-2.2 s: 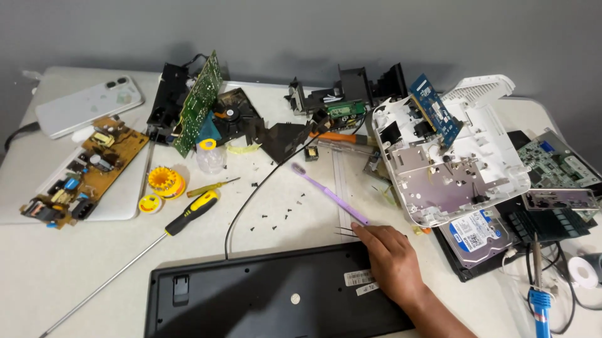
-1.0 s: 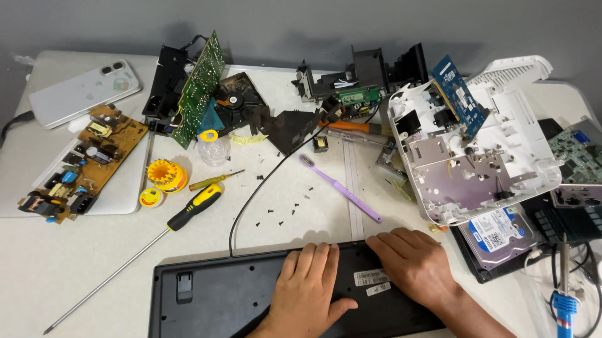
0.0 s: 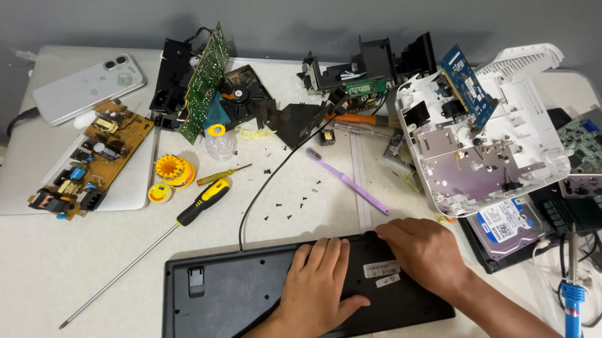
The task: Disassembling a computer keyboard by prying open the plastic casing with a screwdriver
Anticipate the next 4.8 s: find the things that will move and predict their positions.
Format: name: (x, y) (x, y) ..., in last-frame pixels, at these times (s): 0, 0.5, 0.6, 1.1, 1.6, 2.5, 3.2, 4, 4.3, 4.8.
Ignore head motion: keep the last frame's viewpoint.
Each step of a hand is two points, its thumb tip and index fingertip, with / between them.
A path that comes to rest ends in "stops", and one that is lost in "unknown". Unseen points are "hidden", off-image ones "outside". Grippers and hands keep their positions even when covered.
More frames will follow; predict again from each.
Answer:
black computer keyboard: (306, 289) (311, 290) (314, 290) (311, 293) (313, 291) (311, 294) (323, 297) stops
black tweezers: hidden (379, 221) (377, 226) (377, 222) (393, 220) stops
left hand: (370, 300)/(344, 243) (310, 275)/(308, 243) (237, 260)/(245, 234) (155, 305)/(160, 272) (174, 295)/(190, 283) (189, 278)/(197, 256) (195, 283)/(195, 276) (191, 286)/(197, 282) (198, 279)/(200, 277) (240, 277)/(239, 256)
right hand: (389, 236)/(380, 233) (390, 227)/(379, 221) (387, 229)/(381, 220) (359, 257)/(351, 245) (408, 253)/(405, 236) (427, 250)/(420, 232) (242, 256)/(253, 256) (236, 246)/(266, 252) (293, 225)/(292, 213) (387, 235)/(384, 228)

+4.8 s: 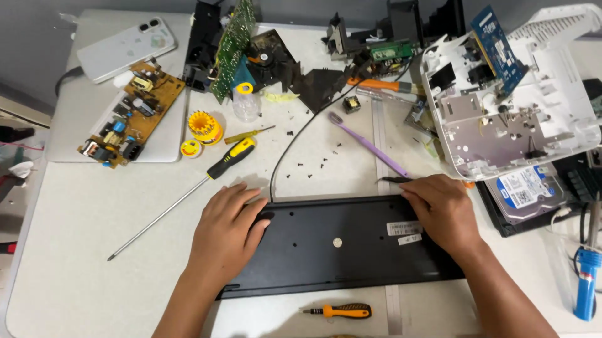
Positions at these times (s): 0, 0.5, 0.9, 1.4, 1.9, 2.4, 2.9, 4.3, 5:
small translucent yellow screwdriver: (247, 134) (247, 134) (247, 134) (304, 183) (389, 256) (364, 293) (367, 280) hidden hidden
left hand: (266, 219)/(265, 201) (200, 191)/(190, 168) (242, 158)/(250, 138) (253, 137)/(263, 132) (383, 258)/(384, 249) (334, 288)/(345, 221) (333, 282)/(345, 215) (331, 287)/(346, 211) (329, 290)/(345, 211)
right hand: (405, 191)/(402, 185) (428, 204)/(426, 199) (435, 203)/(431, 200) (439, 206)/(437, 202) (402, 273)/(396, 252) (377, 302)/(368, 294) (382, 290)/(370, 281) (354, 279)/(347, 272) (355, 284)/(350, 287)

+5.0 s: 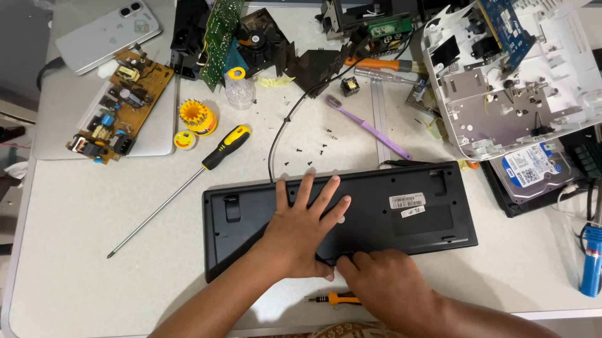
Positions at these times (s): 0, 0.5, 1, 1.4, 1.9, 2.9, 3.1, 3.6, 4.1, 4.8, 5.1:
black computer keyboard: (339, 221) (339, 221) (342, 220) (337, 217) (334, 216) (317, 217) stops
small translucent yellow screwdriver: hidden hidden hidden hidden hidden (464, 187) (468, 189) (466, 197) (469, 244) (466, 241) (460, 238)
left hand: (334, 279)/(347, 199) (324, 279)/(347, 201) (344, 274)/(347, 203) (312, 284)/(321, 273) (319, 276)/(320, 274) (305, 284)/(303, 272) (251, 252)/(240, 235) (255, 219)/(232, 191) (419, 246)/(434, 181) (424, 245)/(433, 178) (423, 245)/(432, 177)
right hand: (359, 272)/(355, 275) (356, 259)/(354, 260) (341, 240)/(350, 250) (328, 246)/(348, 245) (326, 248)/(350, 242) (463, 189)/(472, 193) (473, 190)/(474, 191) (474, 199)/(471, 202) (477, 252)/(467, 242) (477, 243)/(474, 248) (473, 238)/(481, 250)

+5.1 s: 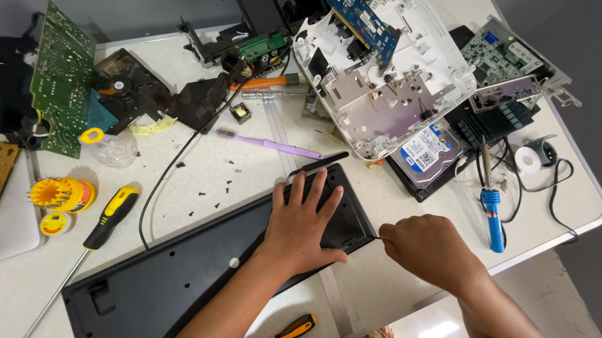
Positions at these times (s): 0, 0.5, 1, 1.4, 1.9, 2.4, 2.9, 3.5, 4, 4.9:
small translucent yellow screwdriver: (381, 238) (382, 239) (383, 243) (379, 237) hidden hidden hidden hidden hidden (384, 251)
left hand: (347, 258)/(339, 188) (341, 260)/(338, 188) (341, 265)/(340, 184) (342, 260)/(339, 183) (345, 264)/(341, 183) (353, 256)/(340, 198) (340, 227)/(307, 175) (341, 274)/(325, 183) (342, 285)/(343, 197) (350, 262)/(341, 185)
right hand: (391, 236)/(401, 245) (391, 241)/(392, 249) (385, 249)/(383, 240) (389, 244)/(388, 240) (380, 246)/(379, 241) (401, 253)/(368, 224) (379, 242)/(383, 238) (379, 245)/(371, 220) (373, 250)/(375, 224) (365, 251)/(368, 222)

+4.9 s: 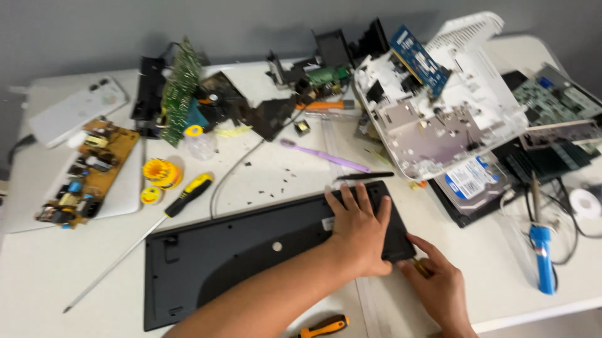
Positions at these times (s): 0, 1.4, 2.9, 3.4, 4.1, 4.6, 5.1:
black computer keyboard: (277, 249) (277, 247) (275, 248) (285, 260) (319, 263) (322, 257) (324, 254)
small translucent yellow screwdriver: (421, 268) hidden hidden hidden (320, 199) stops
left hand: (388, 269)/(385, 198) (398, 265)/(392, 211) (218, 290)/(231, 298) (232, 308)/(244, 307) (284, 302)/(290, 301) (292, 294)/(282, 294) (295, 296)/(284, 296)
right hand: (402, 265)/(408, 238) (408, 258)/(405, 245) (440, 251)/(419, 224) (289, 254)/(285, 235) (306, 313)/(280, 262) (305, 277)/(299, 257) (307, 273)/(306, 260)

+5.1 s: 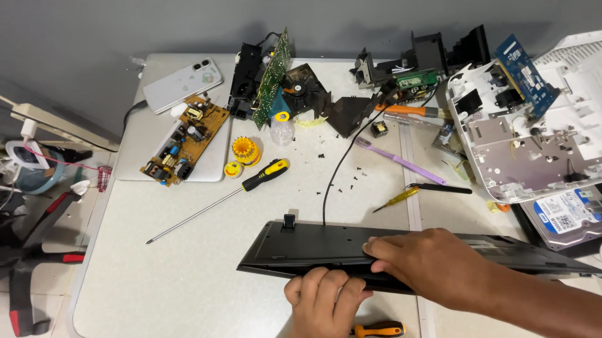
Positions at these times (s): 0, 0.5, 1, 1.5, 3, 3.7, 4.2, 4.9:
black computer keyboard: (400, 253) (397, 259) (399, 261) (397, 259) (390, 265) (387, 264) stops
left hand: (372, 285)/(357, 284) (270, 259)/(226, 226) (278, 264)/(253, 251) (290, 268)/(243, 243) (294, 221)/(300, 205) (297, 220)/(301, 216) (295, 219)/(299, 217) (292, 219)/(297, 218)
right hand: (375, 269)/(375, 255) (376, 276)/(368, 256) (378, 270)/(372, 251) (379, 273)/(371, 254) (380, 277)/(378, 256) (427, 229)/(421, 206) (461, 238)/(461, 212) (532, 222)/(515, 220)

